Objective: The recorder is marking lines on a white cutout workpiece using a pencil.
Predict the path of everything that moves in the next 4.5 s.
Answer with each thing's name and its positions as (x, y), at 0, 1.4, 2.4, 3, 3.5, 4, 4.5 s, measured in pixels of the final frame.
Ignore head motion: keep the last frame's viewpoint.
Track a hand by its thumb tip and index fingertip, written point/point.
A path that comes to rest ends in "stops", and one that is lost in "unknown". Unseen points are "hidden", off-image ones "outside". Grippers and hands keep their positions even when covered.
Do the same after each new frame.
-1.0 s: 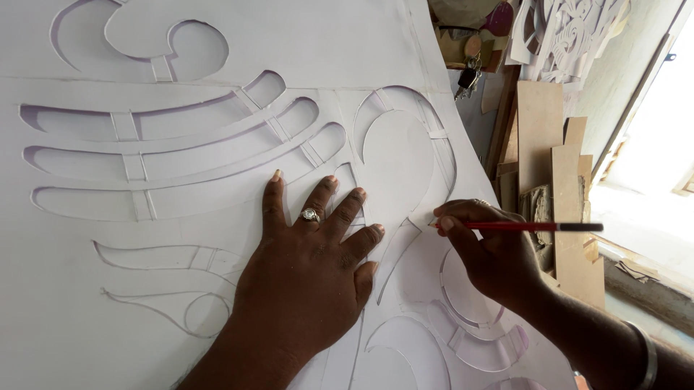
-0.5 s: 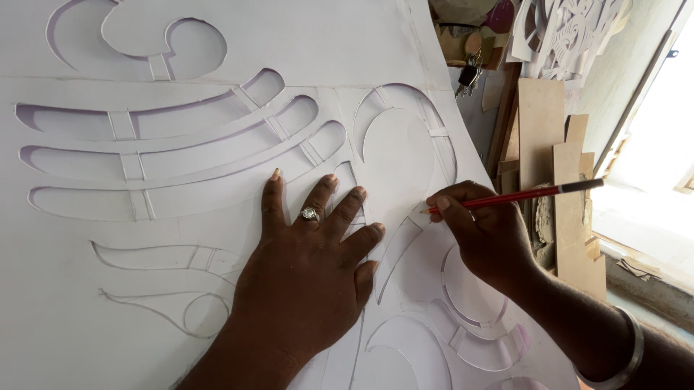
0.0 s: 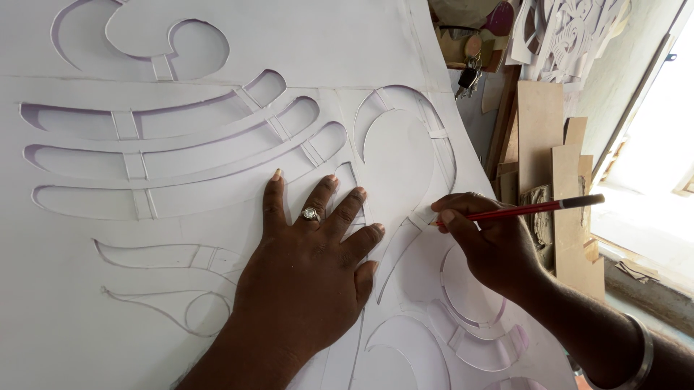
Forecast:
red pencil with black end: (516, 211) (522, 131) (446, 149) (451, 136) (445, 118) (446, 101) (452, 95)
right hand: (444, 215)/(436, 213) (474, 126)/(465, 126) (407, 144)/(398, 122) (391, 143)/(383, 152) (388, 125)/(383, 135) (396, 104)/(387, 113) (404, 97)/(395, 103)

